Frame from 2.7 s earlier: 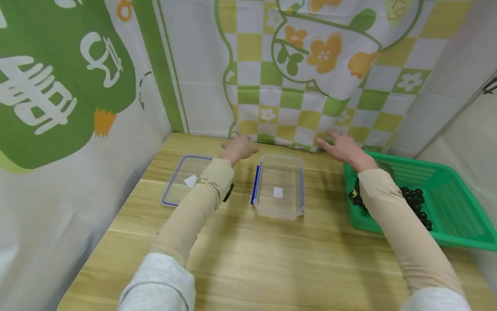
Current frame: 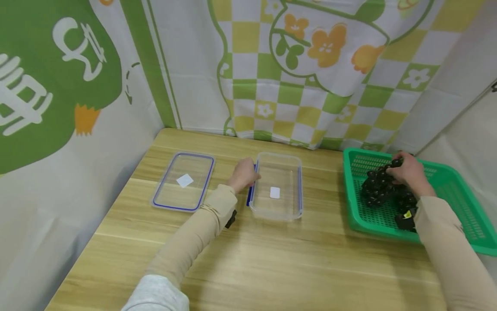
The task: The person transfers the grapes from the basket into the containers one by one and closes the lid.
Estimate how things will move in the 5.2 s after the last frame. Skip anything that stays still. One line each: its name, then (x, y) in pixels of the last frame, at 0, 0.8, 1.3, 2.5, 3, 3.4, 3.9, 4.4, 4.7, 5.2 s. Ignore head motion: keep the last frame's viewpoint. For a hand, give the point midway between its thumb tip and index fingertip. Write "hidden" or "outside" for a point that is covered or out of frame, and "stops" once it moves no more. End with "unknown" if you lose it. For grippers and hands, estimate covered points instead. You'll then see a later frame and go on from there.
dark grape bunch with green leaf: (380, 184) (375, 170) (370, 163) (346, 155) (331, 157) (317, 159) (303, 160) (292, 166) (285, 170) (280, 179)
right hand: (380, 164) (377, 144) (370, 138) (347, 130) (331, 132) (316, 133) (301, 135) (288, 140) (281, 144) (275, 154)

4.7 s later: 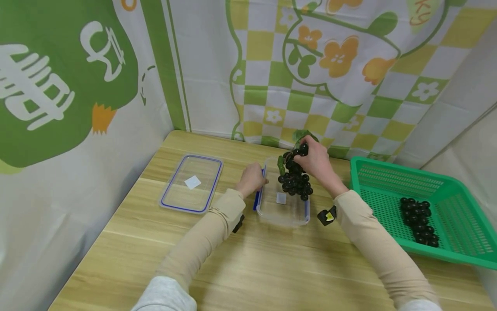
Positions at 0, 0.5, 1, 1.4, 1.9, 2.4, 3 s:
dark grape bunch with green leaf: (295, 175) (289, 184) (285, 189) (281, 190) (279, 192) (280, 190) (283, 186)
right hand: (291, 150) (284, 159) (279, 164) (274, 165) (268, 165) (269, 168) (329, 157)

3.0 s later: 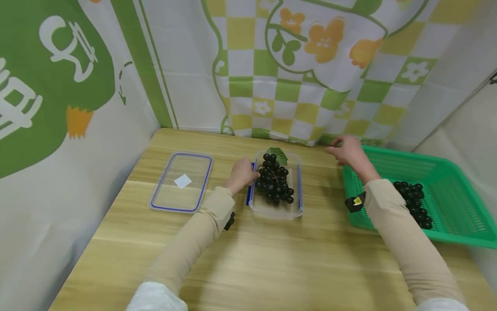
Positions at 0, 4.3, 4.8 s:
long dark grape bunch: (413, 203) (402, 179) (395, 168)
right hand: (319, 148) (401, 163) (392, 152)

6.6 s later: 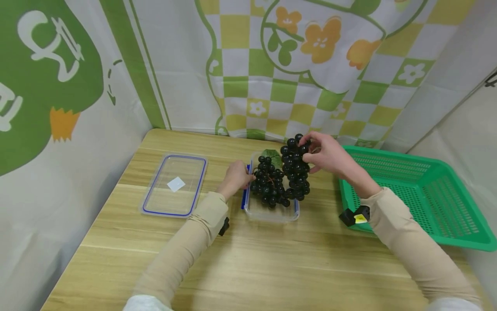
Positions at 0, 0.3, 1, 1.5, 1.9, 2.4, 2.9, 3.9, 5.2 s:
long dark grape bunch: (296, 167) (280, 172) (280, 186) (278, 187) stops
clear lid with blue rim: (175, 184) (175, 184) (175, 184) (175, 184) (175, 184) (175, 184) (175, 184) (176, 184) (185, 174)
left hand: (246, 180) (246, 180) (246, 180) (246, 180) (246, 180) (246, 179) (246, 179) (164, 175) (151, 173)
right hand: (294, 152) (279, 156) (281, 167) (276, 168) (278, 167) (291, 171) (290, 182) stops

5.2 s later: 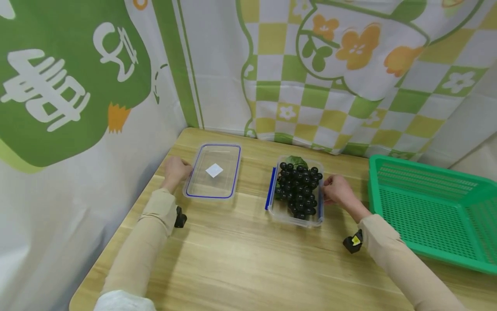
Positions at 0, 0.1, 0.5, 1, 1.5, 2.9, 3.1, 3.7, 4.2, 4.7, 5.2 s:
clear lid with blue rim: (214, 171) (218, 170) (235, 166) (258, 165) (279, 168) (313, 142) (309, 150) (301, 178) (299, 182) stops
left hand: (185, 168) (189, 165) (206, 161) (228, 158) (248, 160) (275, 143) (275, 148) (273, 175) (273, 178) stops
right hand: (314, 187) (314, 187) (314, 187) (315, 187) (316, 188) (335, 151) (330, 158) (319, 182) (315, 180) stops

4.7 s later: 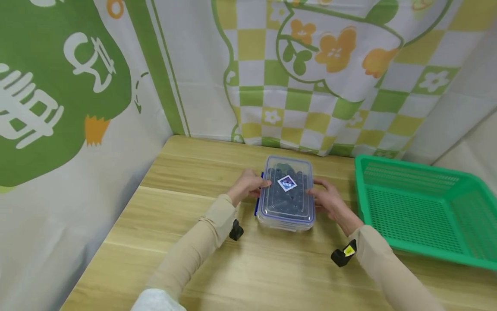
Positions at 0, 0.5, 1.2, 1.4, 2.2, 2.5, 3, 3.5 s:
right hand: (301, 184) (301, 186) (296, 194) stops

